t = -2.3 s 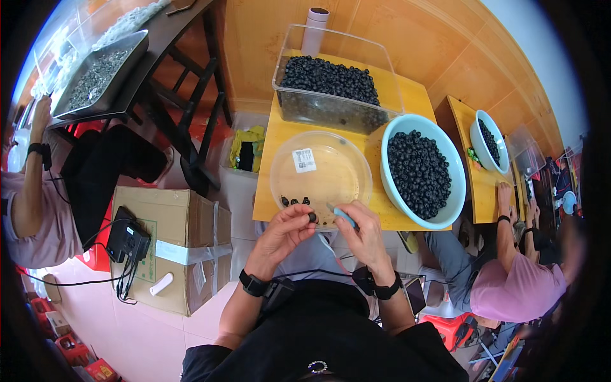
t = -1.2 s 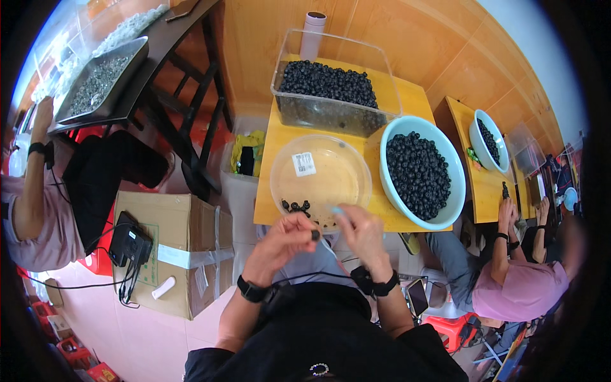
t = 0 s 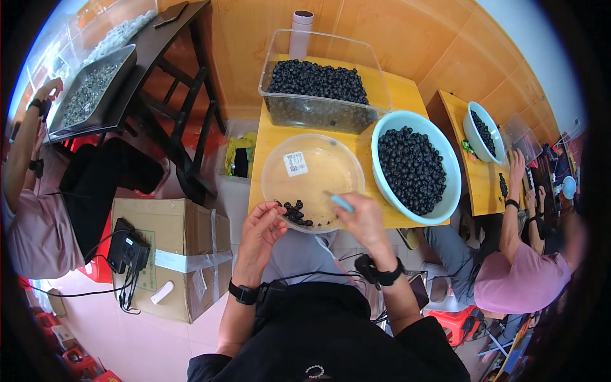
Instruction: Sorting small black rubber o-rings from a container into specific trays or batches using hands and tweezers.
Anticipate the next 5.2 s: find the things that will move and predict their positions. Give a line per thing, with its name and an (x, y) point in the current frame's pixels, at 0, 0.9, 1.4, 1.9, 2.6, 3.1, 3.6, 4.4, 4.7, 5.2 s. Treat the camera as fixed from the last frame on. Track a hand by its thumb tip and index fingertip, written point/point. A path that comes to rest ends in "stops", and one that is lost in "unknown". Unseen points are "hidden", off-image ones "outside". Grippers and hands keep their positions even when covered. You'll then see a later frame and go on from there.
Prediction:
light blue craft knife: (341, 202) (325, 199) (337, 206) (330, 225) (349, 206) (340, 222) (360, 218) (299, 200) (318, 198) (324, 213)
small black rubber piece: hidden hidden (315, 217) (315, 217) (321, 240) (319, 234) (343, 219) hidden hidden hidden
small black rubber piece: hidden hidden hidden hidden hidden hidden hidden hidden (309, 202) (307, 216)
left hand: (272, 210)/(274, 204) (287, 216)/(288, 209) (306, 217)/(310, 210) (306, 218)/(309, 210) (314, 239)/(316, 231) (316, 234)/(313, 224) (309, 227)/(310, 220) (274, 212)/(276, 203) (280, 213)/(284, 206) (300, 217)/(303, 209)
right hand: (338, 210)/(339, 201) (319, 213)/(320, 209) (322, 219)/(319, 211) (331, 231)/(329, 221) (350, 210)/(348, 204) (323, 233)/(321, 228) (347, 225)/(348, 214) (309, 207)/(302, 198) (310, 211)/(308, 200) (309, 224)/(306, 209)

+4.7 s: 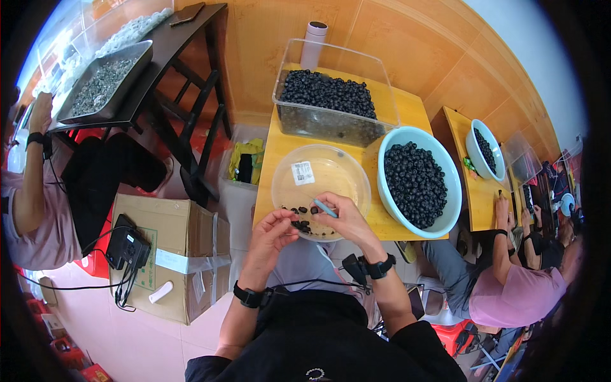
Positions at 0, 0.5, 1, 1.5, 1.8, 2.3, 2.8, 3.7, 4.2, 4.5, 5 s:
light blue craft knife: (324, 207) (329, 222) (328, 231) (328, 232) (351, 214) (328, 239) (415, 199) (310, 222) (334, 231) (328, 234) (328, 235)
small black rubber piece: (314, 210) (313, 224) (313, 221) (314, 226) (317, 233) (315, 239) hidden hidden hidden hidden hidden
left hand: (286, 220)/(290, 213) (306, 225)/(309, 217) (305, 223)/(306, 215) (305, 226)/(307, 221) (310, 233)/(310, 226) (310, 238)/(310, 228) (282, 220)/(283, 212) (303, 225)/(302, 215) (300, 223)/(304, 215) (306, 226)/(309, 218) (307, 229)/(308, 224)
right hand: (315, 219)/(314, 209) (315, 232)/(312, 217) (326, 239)/(326, 228) (327, 238)/(327, 229) (348, 219)/(347, 214) (320, 247)/(322, 232) (403, 201)/(410, 188) (309, 228)/(309, 217) (332, 236)/(333, 228) (327, 240)/(329, 232) (327, 241)/(330, 234)

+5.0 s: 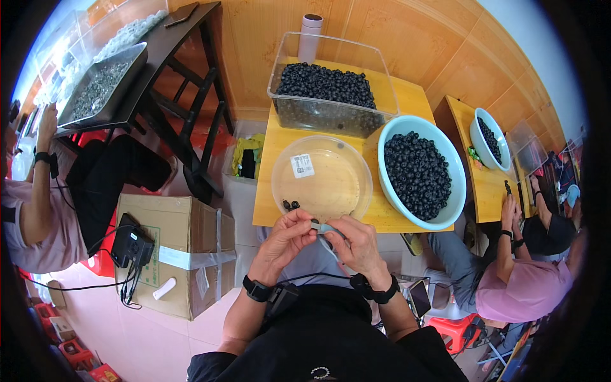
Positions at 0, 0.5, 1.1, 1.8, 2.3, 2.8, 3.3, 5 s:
light blue craft knife: (328, 227) (337, 226) (329, 229) (375, 209) (317, 207) (313, 205) (335, 213) (359, 211)
small black rubber piece: hidden hidden hidden hidden hidden hidden (317, 214) (325, 234)
left hand: (306, 222)/(308, 216) (306, 224)/(307, 217) (307, 225)/(307, 218) (305, 224)/(307, 217) (281, 215)/(285, 206) (284, 215)/(288, 205) (311, 220)/(313, 209) (319, 232)/(320, 226)
right hand: (327, 233)/(330, 227) (340, 228)/(338, 222) (330, 235)/(332, 228) (368, 214)/(371, 202) (320, 212)/(318, 201) (314, 216)/(312, 205) (320, 223)/(320, 212) (355, 214)/(355, 206)

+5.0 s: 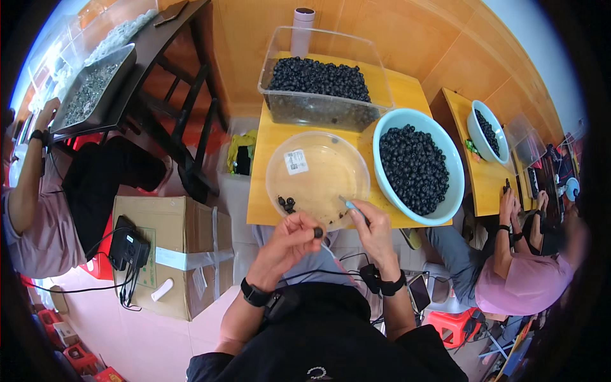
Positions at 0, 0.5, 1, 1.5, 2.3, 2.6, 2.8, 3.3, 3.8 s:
light blue craft knife: (352, 207) (335, 225) (335, 232) (359, 224) (303, 214) (308, 204) (327, 206) (338, 213) (329, 228)
small black rubber piece: (318, 232) (321, 228) (319, 237) (344, 228) hidden hidden hidden hidden hidden
left hand: (311, 231)/(313, 224) (314, 228)/(310, 223) (313, 235)/(310, 230) (296, 227)/(298, 221) (276, 217)/(283, 209) (274, 217)/(281, 208) (286, 217)/(292, 209) (303, 219)/(307, 210) (307, 220)/(309, 214)
right hand: (348, 211)/(348, 202) (320, 234)/(323, 223) (318, 243)/(318, 233) (347, 235)/(347, 225) (310, 220)/(302, 212) (312, 221)/(308, 210) (316, 224)/(315, 212) (327, 225)/(330, 210) (327, 234)/(328, 223)

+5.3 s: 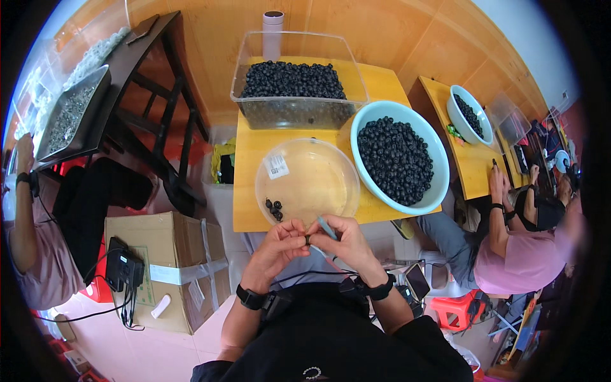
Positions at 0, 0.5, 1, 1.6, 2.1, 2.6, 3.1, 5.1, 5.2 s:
light blue craft knife: (327, 227) (426, 171) (278, 198) (303, 195) (324, 212) (315, 227) (319, 219) (283, 210) (282, 209)
small black rubber piece: hidden hidden hidden (292, 206) (298, 218) (302, 220) (299, 228) hidden hidden
left hand: (302, 238)/(301, 231) (294, 232)/(299, 228) (297, 234)/(302, 232) (283, 222)/(287, 218) (289, 219)/(296, 209) (295, 222)/(297, 213) (295, 230)/(294, 224) (315, 248)/(324, 241) (315, 248)/(324, 240)
right hand: (310, 240)/(310, 233) (401, 171)/(411, 156) (285, 206)/(280, 196) (293, 213)/(295, 200) (311, 222)/(312, 210) (314, 233)/(315, 226) (321, 223)/(322, 216) (287, 219)/(285, 210) (285, 220)/(284, 210)

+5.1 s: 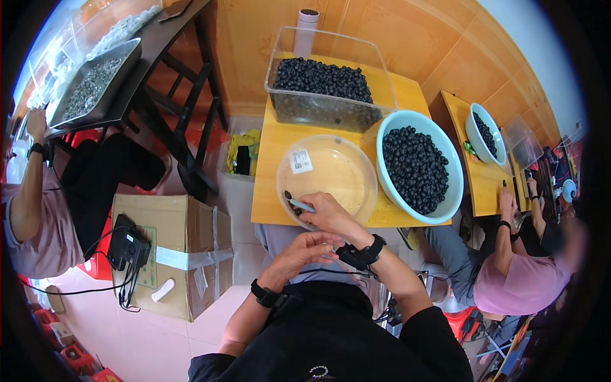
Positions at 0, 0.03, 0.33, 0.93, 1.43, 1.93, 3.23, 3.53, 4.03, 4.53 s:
light blue craft knife: (302, 205) (301, 205) (296, 209) (340, 204) (347, 216) (336, 223) (334, 227) (334, 225) (339, 229) (424, 178)
small black rubber piece: hidden hidden hidden (319, 212) (323, 211) (321, 214) (322, 217) (323, 221) (325, 227) hidden
left hand: (331, 246)/(339, 241) (330, 246)/(339, 240) (329, 242)/(337, 237) (316, 218)/(315, 206) (318, 217)/(321, 207) (314, 216)/(319, 206) (316, 219)/(316, 213) unknown
right hand: (304, 215)/(303, 206) (303, 215)/(302, 206) (300, 217)/(301, 212) (321, 215)/(324, 210) (325, 216)/(330, 213) (336, 228)/(335, 217) (335, 232)/(336, 224) (335, 232)/(336, 222) (332, 234)/(335, 218) (418, 179)/(426, 159)

